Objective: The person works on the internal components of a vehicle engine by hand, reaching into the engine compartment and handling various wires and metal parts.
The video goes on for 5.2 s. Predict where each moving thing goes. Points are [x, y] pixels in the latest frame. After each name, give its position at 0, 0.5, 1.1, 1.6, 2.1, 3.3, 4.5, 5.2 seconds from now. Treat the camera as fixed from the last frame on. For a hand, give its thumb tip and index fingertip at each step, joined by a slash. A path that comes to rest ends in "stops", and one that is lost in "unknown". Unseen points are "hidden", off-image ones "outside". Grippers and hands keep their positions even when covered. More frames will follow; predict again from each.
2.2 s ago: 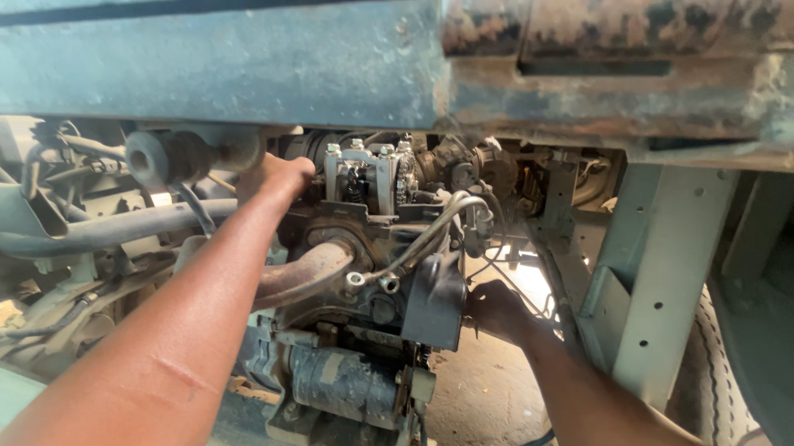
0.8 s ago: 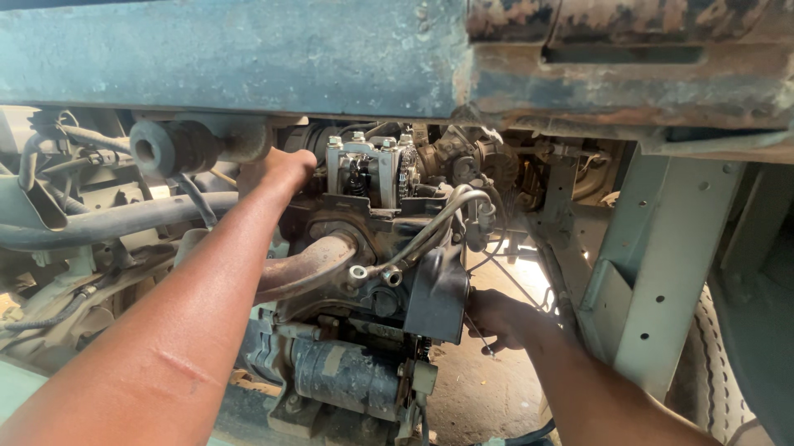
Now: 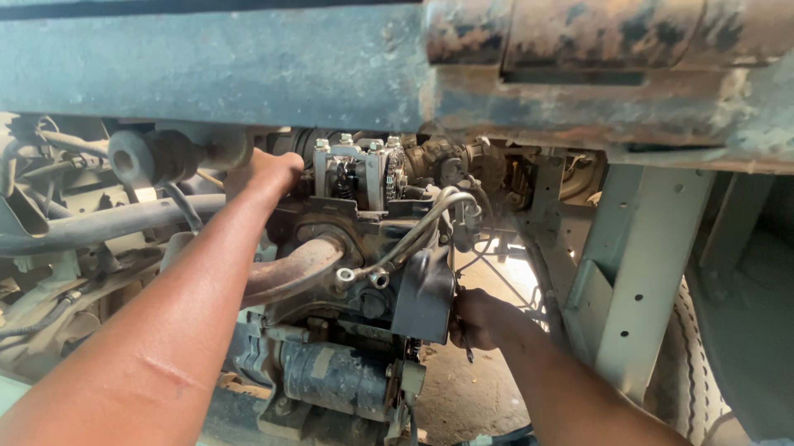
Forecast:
thin metal T-handle wrench: [464, 332] [464, 328] [463, 317] [461, 306] [465, 313] [458, 336] [467, 311] [461, 310]
left hand: [295, 166]/[265, 170] [293, 168]/[264, 169] [290, 172]/[263, 171] [289, 168]/[274, 171] [295, 166]/[279, 167] [297, 171]/[281, 170] [302, 170]/[289, 174] [301, 166]/[289, 170]
right hand: [450, 300]/[444, 306] [448, 308]/[444, 312] [446, 304]/[442, 309] [460, 246]/[454, 266] [472, 282]/[465, 287] [444, 332]/[451, 351] [472, 287]/[464, 294] [461, 307]/[457, 311]

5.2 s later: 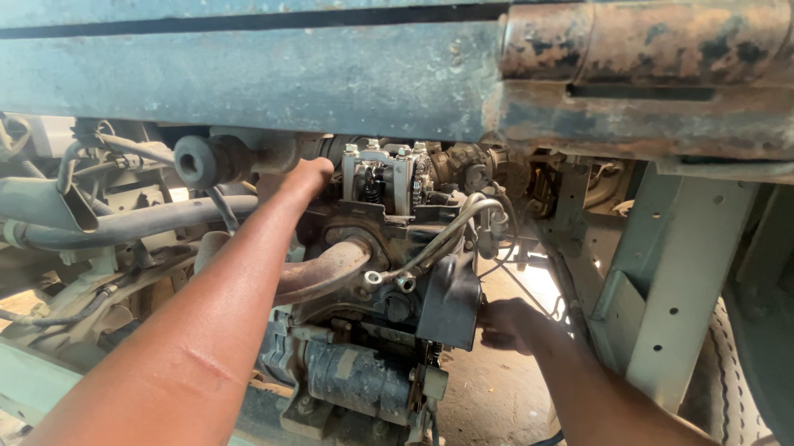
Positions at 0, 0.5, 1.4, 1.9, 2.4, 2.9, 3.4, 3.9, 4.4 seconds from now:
right hand: [481, 311]/[477, 315] [468, 320]/[485, 333] [472, 308]/[464, 339] [476, 343]/[468, 329] [464, 343]/[459, 326] [471, 344]/[467, 318] [470, 347]/[467, 352] [492, 328]/[495, 328] [491, 273]/[490, 279]

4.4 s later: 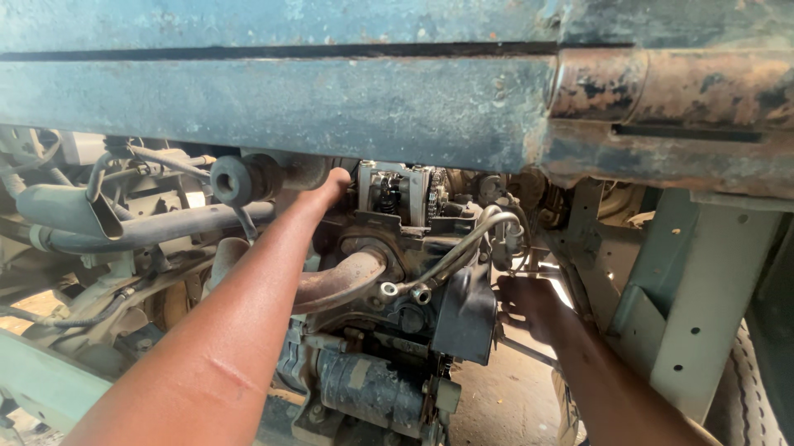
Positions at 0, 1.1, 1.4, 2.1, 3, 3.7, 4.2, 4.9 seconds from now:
thin metal T-handle wrench: [499, 320] [499, 324] [497, 327] [494, 325] [495, 323] [489, 348] [499, 325] [498, 325]
left hand: [340, 171]/[331, 173] [336, 176]/[316, 175] [340, 176]/[324, 174] [341, 178]/[326, 172] [342, 177]/[330, 173] [339, 179]/[337, 165] [338, 173]/[325, 160] [343, 175]/[333, 167]
right hand: [502, 281]/[500, 287] [501, 327]/[501, 329] [493, 332]/[487, 332] [500, 314]/[494, 316] [501, 326]/[496, 325] [479, 338]/[482, 355] [490, 303]/[492, 328] [505, 309]/[496, 316]

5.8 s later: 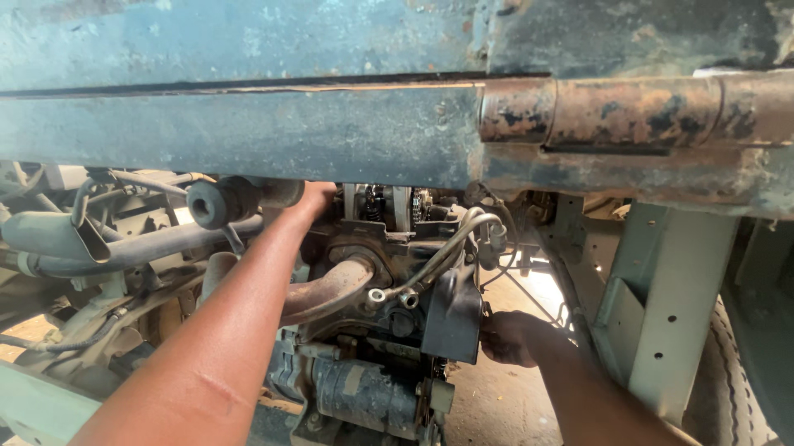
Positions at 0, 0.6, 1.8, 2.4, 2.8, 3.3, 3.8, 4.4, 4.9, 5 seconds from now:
thin metal T-handle wrench: [485, 327] [488, 324] [492, 318] [492, 318] [493, 321] [491, 325] [490, 323] [486, 346] [488, 345] [481, 335]
left hand: [331, 184]/[323, 178] [331, 184]/[321, 179] [332, 185]/[319, 178] [333, 186]/[319, 179] [333, 185]/[317, 180] [333, 188]/[316, 186] [328, 183]/[317, 174] [333, 176]/[328, 159] [335, 184]/[329, 172] [329, 189]/[323, 187]
right hand: [478, 321]/[480, 329] [491, 314]/[484, 316] [484, 291]/[481, 275] [483, 294]/[477, 267] [486, 283]/[476, 275] [491, 331]/[489, 323] [484, 331]/[490, 335] [479, 354]/[478, 363] [481, 344]/[476, 362] [477, 339]/[468, 344]

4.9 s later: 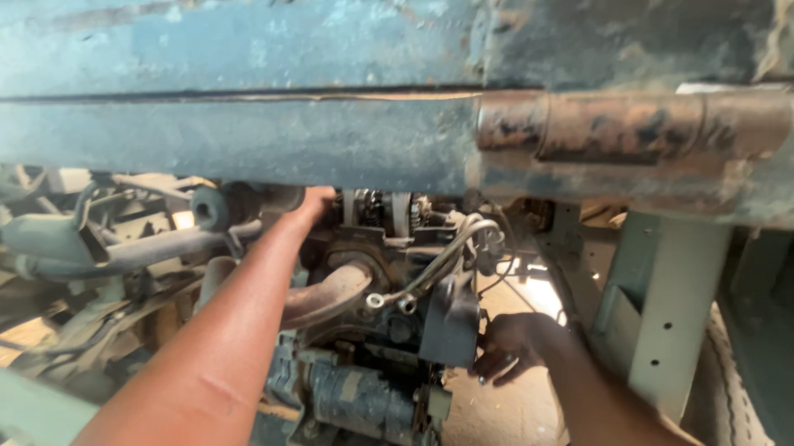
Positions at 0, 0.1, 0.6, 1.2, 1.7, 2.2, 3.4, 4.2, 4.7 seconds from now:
thin metal T-handle wrench: [483, 344] [475, 335] [481, 324] [487, 321] stops
left hand: [330, 186]/[324, 174] [324, 190]/[318, 188] [328, 186]/[327, 175] [323, 185]/[309, 174] [326, 188]/[310, 184] [327, 186]/[315, 178] [324, 187]/[309, 178] [326, 192]/[314, 193] [327, 192]/[314, 193]
right hand: [475, 343]/[470, 362] [471, 339]/[462, 343] [475, 314]/[475, 322] [496, 284]/[490, 289] [487, 282]/[486, 290] [483, 315]/[480, 326] [473, 294]/[480, 284] [468, 295]/[462, 268] [474, 287]/[480, 269]

